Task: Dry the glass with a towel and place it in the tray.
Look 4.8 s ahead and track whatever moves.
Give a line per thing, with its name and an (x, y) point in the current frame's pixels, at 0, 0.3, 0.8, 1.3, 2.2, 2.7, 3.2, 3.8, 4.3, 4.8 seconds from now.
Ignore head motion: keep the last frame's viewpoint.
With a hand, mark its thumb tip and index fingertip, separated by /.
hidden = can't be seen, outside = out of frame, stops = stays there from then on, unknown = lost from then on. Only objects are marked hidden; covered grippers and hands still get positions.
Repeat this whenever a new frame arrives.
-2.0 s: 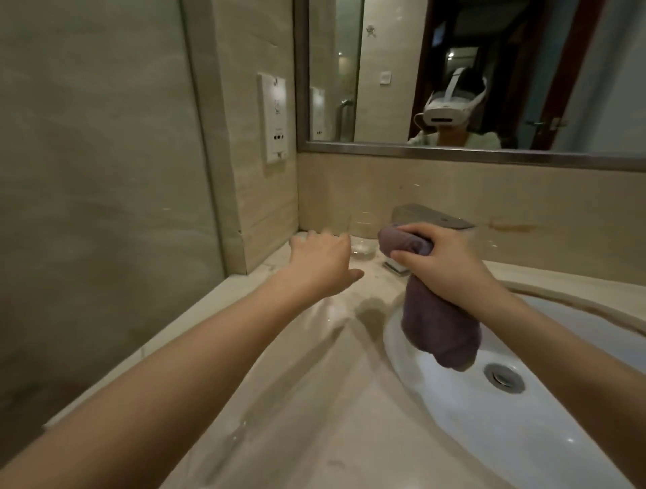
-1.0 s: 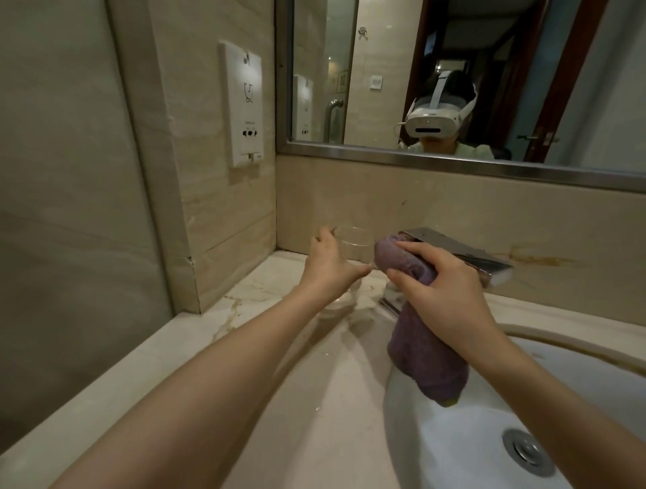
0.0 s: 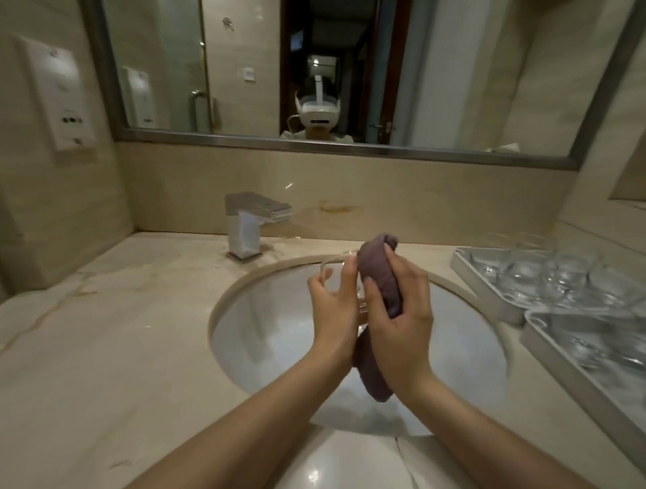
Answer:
purple towel: (378, 308) (350, 318) (357, 311) (362, 333) (361, 342) (350, 310) (361, 335) (361, 331) (359, 324) (364, 346)
clear drinking glass: (345, 287) (323, 286) (331, 294) (346, 293) (348, 295) (327, 292) (345, 291) (343, 291) (335, 289) (349, 297)
left hand: (356, 252)/(344, 262) (327, 255)/(315, 269) (352, 259)/(333, 272) (340, 266)/(334, 266) (363, 280)/(337, 266) (333, 267)/(309, 264) (360, 271)/(324, 257) (350, 269)/(330, 257) (340, 264)/(313, 263) (366, 273)/(339, 265)
right hand: (369, 274)/(382, 243) (345, 259)/(345, 248) (348, 276)/(360, 245) (366, 269)/(361, 259) (371, 273)/(364, 268) (338, 278)/(350, 246) (373, 266)/(368, 257) (368, 267)/(363, 256) (354, 270)/(363, 245) (374, 275)/(366, 267)

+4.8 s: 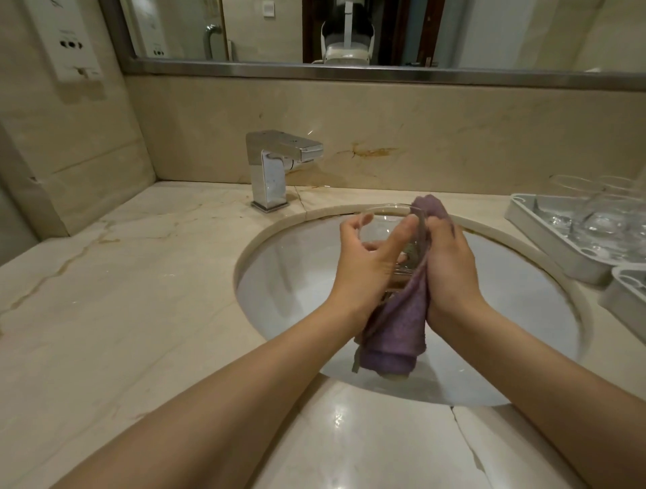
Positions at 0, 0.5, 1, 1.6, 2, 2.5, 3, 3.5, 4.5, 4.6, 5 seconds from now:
purple towel: (406, 302) (394, 263) (405, 302) (415, 271) (404, 296) (412, 283) (407, 282) (411, 297) (409, 301) (409, 301) (397, 251)
clear drinking glass: (391, 247) (363, 247) (392, 246) (388, 240) (388, 246) (395, 237) (378, 246) (398, 244) (396, 247) (394, 249) (370, 252)
left hand: (414, 218)/(378, 210) (369, 209)/(347, 211) (396, 215)/(376, 209) (382, 207)/(369, 213) (426, 219)/(366, 212) (394, 211)/(377, 209) (393, 213)/(360, 220) (392, 211)/(379, 219) (399, 216)/(380, 222) (420, 218)/(375, 216) (374, 208)/(373, 224)
right hand: (422, 221)/(411, 212) (377, 222)/(394, 183) (417, 220)/(401, 221) (421, 207)/(423, 187) (427, 216)/(419, 206) (432, 206)/(428, 197) (408, 214)/(414, 192) (430, 218)/(423, 216) (424, 222)/(414, 217) (427, 223)/(417, 218) (379, 227)/(394, 185)

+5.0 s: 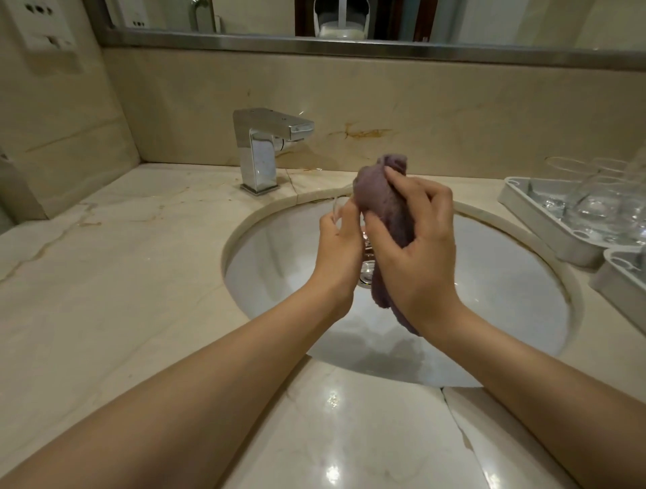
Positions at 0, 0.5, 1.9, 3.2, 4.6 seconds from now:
purple towel: (389, 232) (397, 289) (436, 251) (408, 285) (402, 290)
clear drinking glass: (361, 234) (390, 222) (358, 218) (353, 252) (356, 252)
left hand: (366, 188)/(365, 206) (390, 184)/(377, 193) (367, 244)/(352, 198) (346, 284)/(367, 224) (343, 290)/(372, 205)
right hand: (370, 207)/(386, 163) (408, 193)/(409, 202) (401, 216)/(389, 181) (361, 295)/(338, 256) (352, 292)/(335, 255)

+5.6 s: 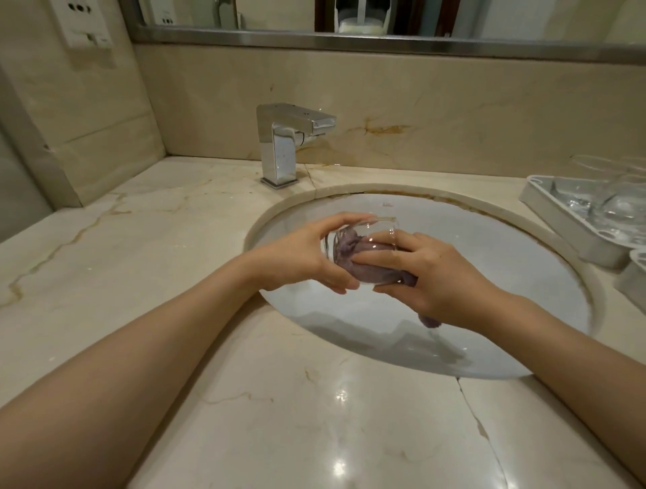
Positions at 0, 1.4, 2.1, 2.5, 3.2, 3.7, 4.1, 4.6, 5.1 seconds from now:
purple towel: (389, 272) (385, 280) (393, 275) (414, 313) (415, 313) (396, 277) (417, 309) (420, 310) (388, 275)
left hand: (358, 288)/(382, 217) (352, 296)/(379, 230) (349, 287)/(376, 218) (352, 288)/(378, 220) (349, 286)/(381, 218) (358, 287)/(380, 218) (352, 280)/(383, 208) (354, 283)/(380, 212) (352, 291)/(378, 223)
right hand: (374, 285)/(352, 255) (369, 298)/(346, 261) (361, 288)/(347, 248) (365, 283)/(355, 257) (363, 284)/(357, 254) (369, 291)/(350, 249) (363, 281)/(360, 243) (364, 285)/(357, 251) (373, 292)/(350, 256)

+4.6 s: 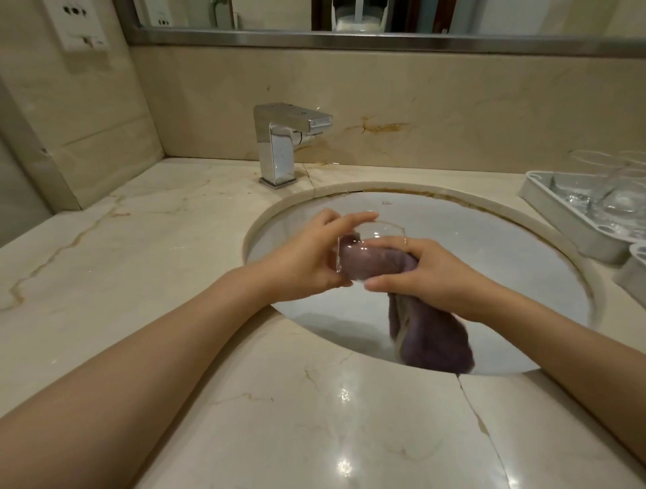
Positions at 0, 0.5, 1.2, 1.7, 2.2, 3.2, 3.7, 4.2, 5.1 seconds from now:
purple towel: (419, 308) (387, 273) (387, 270) (419, 306) (392, 273) (420, 312) (392, 280) (424, 305) outside
clear drinking glass: (370, 252) (358, 250) (361, 247) (371, 247) (367, 250) (365, 259) (359, 258) (366, 253) outside
left hand: (353, 281)/(379, 210) (352, 290)/(377, 221) (352, 286)/(378, 214) (352, 276)/(385, 206) (362, 282)/(382, 205) (362, 293)/(390, 222) (358, 297)/(377, 220) (359, 284)/(383, 207) outside
right hand: (363, 284)/(355, 250) (372, 290)/(349, 255) (374, 286)/(351, 249) (364, 278)/(359, 241) (369, 289)/(351, 248) (361, 290)/(351, 256) (371, 293)/(341, 259) (370, 287)/(356, 247) outside

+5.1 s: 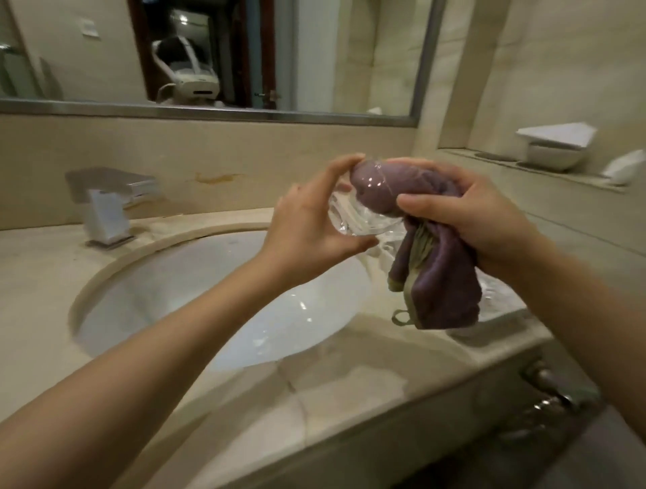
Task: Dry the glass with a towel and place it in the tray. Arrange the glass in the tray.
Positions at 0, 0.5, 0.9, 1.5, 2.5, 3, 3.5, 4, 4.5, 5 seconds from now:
purple towel: (432, 247) (528, 237) (522, 251) (507, 249) (326, 138) (273, 179) (289, 200) stops
clear drinking glass: (361, 200) (465, 246) (460, 285) (459, 316) (477, 317) (477, 317) (477, 317) (477, 317) hidden hidden
clear drinking glass: hidden (387, 202) (387, 202) (387, 202) (387, 202) (387, 202) (387, 202) (387, 202) (395, 200) (410, 199)
left hand: (385, 237)/(365, 156) (478, 264)/(445, 205) (465, 276)/(446, 221) (464, 305)/(445, 248) (311, 111)/(317, 103) (250, 164)/(253, 156) (267, 186)/(246, 185) (392, 179)/(385, 167) (396, 197)/(397, 183) (412, 194)/(410, 181)
right hand: (391, 213)/(385, 167) (498, 188)/(506, 154) (484, 204)/(489, 174) (467, 219)/(464, 190) (334, 129)/(329, 131) (314, 190)/(304, 174) (314, 187)/(306, 178) (435, 187)/(423, 176) (422, 194)/(414, 175) (441, 195)/(426, 177)

